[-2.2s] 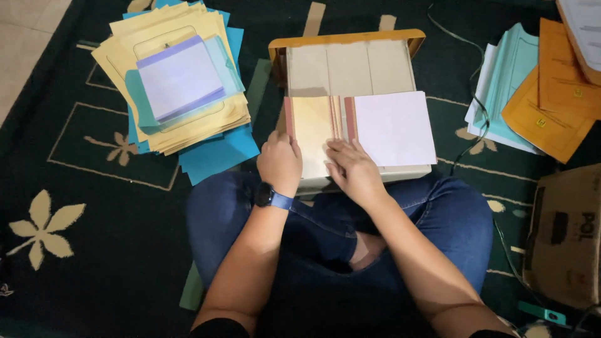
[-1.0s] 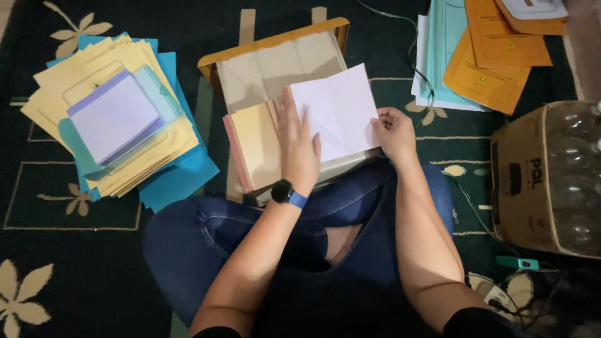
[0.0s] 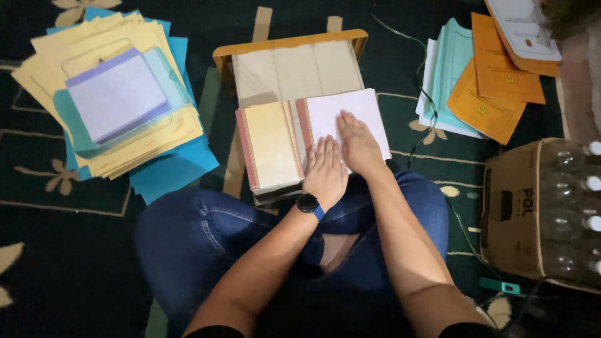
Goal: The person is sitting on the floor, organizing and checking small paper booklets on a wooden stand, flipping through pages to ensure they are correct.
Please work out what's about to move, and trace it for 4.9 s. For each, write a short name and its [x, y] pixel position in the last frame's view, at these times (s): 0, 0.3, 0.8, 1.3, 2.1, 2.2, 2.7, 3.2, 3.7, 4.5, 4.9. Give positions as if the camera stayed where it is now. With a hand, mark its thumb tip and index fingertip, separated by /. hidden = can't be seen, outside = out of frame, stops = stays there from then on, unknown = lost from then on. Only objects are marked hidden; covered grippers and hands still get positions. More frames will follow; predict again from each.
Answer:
folded yellow sheet with red borders and white inside: [270, 144] [270, 144] [270, 144] [265, 143] [346, 114] [350, 117] [347, 126] stops
left hand: [342, 165]/[333, 140] [339, 166]/[330, 140] [343, 171]/[342, 154] [246, 146]/[236, 149] [310, 120]/[301, 117] [315, 123]/[305, 111] [347, 160]/[343, 138] [342, 162]/[336, 140] [335, 168]/[327, 144] [241, 139]/[231, 137] [250, 134]/[245, 134]
right hand: [344, 140]/[340, 116] [336, 118]/[331, 96] [350, 158]/[345, 129] [276, 181]/[276, 158] [390, 121]/[389, 116] [392, 123]/[392, 117] [385, 127]/[386, 123] [350, 145]/[348, 122] [336, 119]/[334, 96] [297, 163]/[286, 146] [280, 163]/[279, 152]

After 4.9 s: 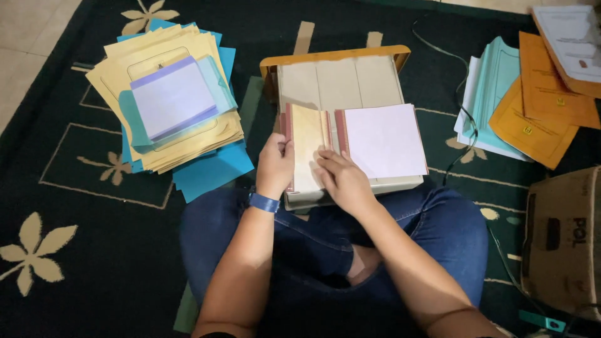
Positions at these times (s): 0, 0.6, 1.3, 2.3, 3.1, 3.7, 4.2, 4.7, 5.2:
folded yellow sheet with red borders and white inside: [308, 146] [374, 135] [383, 139] [377, 141] [377, 141] [377, 141] [377, 141] hidden hidden
folded yellow sheet with red borders and white inside: hidden [306, 146] [306, 146] [306, 146] [306, 146] [306, 146] [310, 144] [377, 125] [381, 137]
left hand: [292, 141]/[287, 141] [368, 135]/[365, 134] [373, 157]/[377, 141] [384, 177]/[379, 154] [379, 175]/[367, 151] [337, 152]/[331, 151] [295, 146]/[289, 144] [340, 130]/[335, 125] [378, 158]/[383, 138]
right hand: [319, 171]/[319, 160] [396, 158]/[395, 143] [408, 150]/[414, 151] [398, 162]/[400, 136] [382, 169]/[379, 144] [376, 134]/[375, 117] [324, 171]/[324, 155] [408, 142]/[412, 134] [417, 145]/[422, 140]

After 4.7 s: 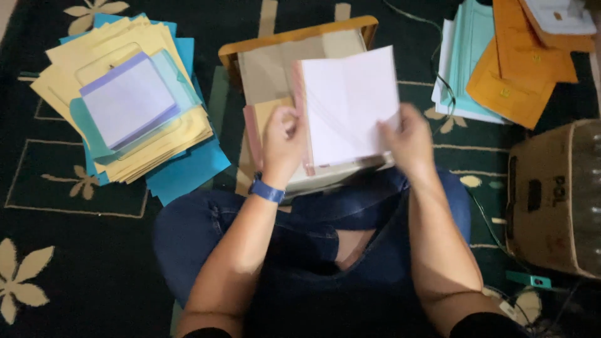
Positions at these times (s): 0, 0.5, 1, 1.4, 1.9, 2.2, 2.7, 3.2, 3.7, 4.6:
folded yellow sheet with red borders and white inside: [347, 107] [355, 118] [351, 123] [354, 123] [354, 123] [354, 123] [354, 123] [354, 123] [354, 123] hidden
folded yellow sheet with red borders and white inside: [262, 127] [262, 127] [262, 127] [262, 127] [262, 127] [262, 127] [262, 127] [273, 139] [303, 119] [349, 100]
left hand: [305, 119]/[299, 114] [351, 143]/[353, 121] [346, 156]/[339, 130] [345, 157]/[338, 131] [347, 155]/[337, 130] [346, 156]/[336, 130] [325, 148]/[324, 133] [260, 143]/[251, 146] [291, 132]/[289, 135] [311, 118]/[305, 114]
right hand: [379, 123]/[383, 114] [392, 122]/[397, 117] [390, 129]/[402, 117] [353, 133]/[346, 108] [349, 140]/[346, 114] [341, 112]/[340, 87] [350, 134]/[351, 119] [299, 162]/[296, 147] [309, 157]/[320, 119] [380, 119]/[391, 116]

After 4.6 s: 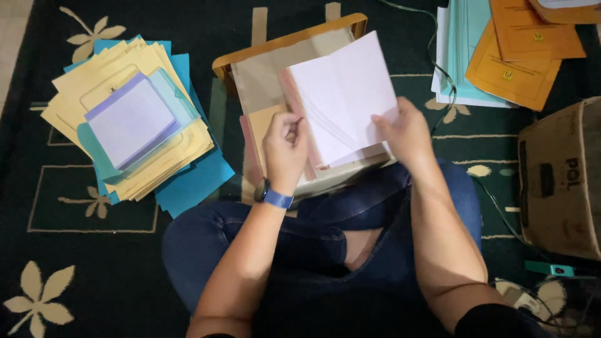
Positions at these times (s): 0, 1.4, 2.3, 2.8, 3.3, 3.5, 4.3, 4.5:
folded yellow sheet with red borders and white inside: [341, 101] [341, 124] [341, 124] [341, 124] [341, 124] [341, 124] hidden hidden
folded yellow sheet with red borders and white inside: [260, 136] [260, 136] [260, 136] [260, 136] [255, 149] [261, 141] [342, 115] [344, 118]
left hand: [304, 123]/[298, 120] [335, 167]/[330, 152] [340, 167]/[334, 160] [330, 159]/[328, 150] [247, 145]/[243, 149] [261, 136]/[256, 137] [327, 144]/[323, 126] [339, 154]/[332, 139]
right hand: [375, 118]/[386, 113] [384, 137]/[389, 104] [343, 124]/[338, 99] [341, 135]/[342, 108] [289, 171]/[287, 151] [290, 168]/[290, 147] [383, 121]/[392, 118] [385, 124]/[392, 120]

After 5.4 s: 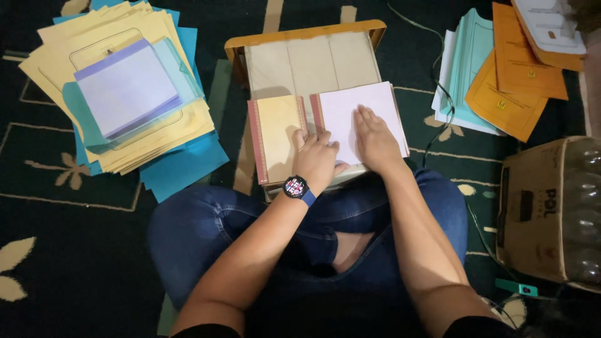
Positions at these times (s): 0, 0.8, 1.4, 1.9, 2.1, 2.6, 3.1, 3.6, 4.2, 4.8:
folded yellow sheet with red borders and white inside: [278, 136] [278, 136] [278, 136] [284, 130] [295, 126] [362, 110] [359, 123] stops
left hand: [346, 165]/[335, 147] [345, 165]/[333, 150] [257, 126]/[244, 131] [274, 123]/[267, 127] [292, 124]/[287, 130] [323, 121]/[311, 100] [352, 167]/[350, 150] [350, 163]/[346, 148] [345, 154]/[340, 156] [344, 155]/[340, 158]
right hand: [360, 134]/[357, 110] [346, 120]/[351, 95] [306, 162]/[299, 145] [301, 161]/[299, 145] [318, 146]/[312, 132] [392, 124]/[396, 120] [389, 134]/[400, 126] [368, 146]/[369, 118] [356, 126]/[360, 100] [353, 137]/[356, 110]

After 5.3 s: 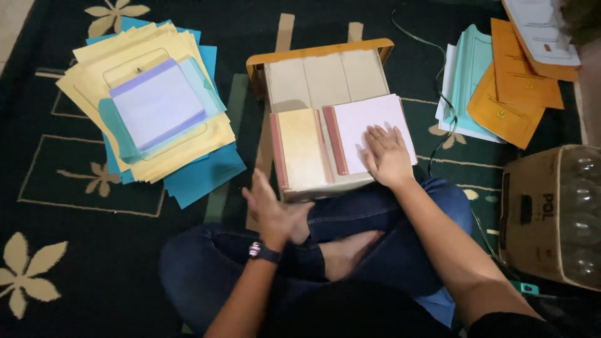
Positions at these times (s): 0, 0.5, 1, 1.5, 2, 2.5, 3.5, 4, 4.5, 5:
folded yellow sheet with red borders and white inside: [300, 148] [300, 148] [300, 148] [299, 138] [358, 123] [365, 128] stops
left hand: [309, 204]/[260, 172] [289, 192]/[277, 186] [268, 163]/[262, 157] [288, 163]/[283, 157] [332, 141]/[318, 107] [375, 160]/[369, 135] [366, 165]/[356, 139] [366, 166]/[355, 140] [314, 153]/[305, 141] [285, 153]/[281, 152]
right hand: [367, 150]/[367, 133] [358, 144]/[360, 127] [318, 164]/[318, 146] [309, 167]/[311, 140] [395, 140]/[398, 133] [402, 147]/[406, 141] [367, 140]/[365, 116] [364, 125]/[363, 104] [354, 148]/[352, 126] [308, 168]/[307, 148]

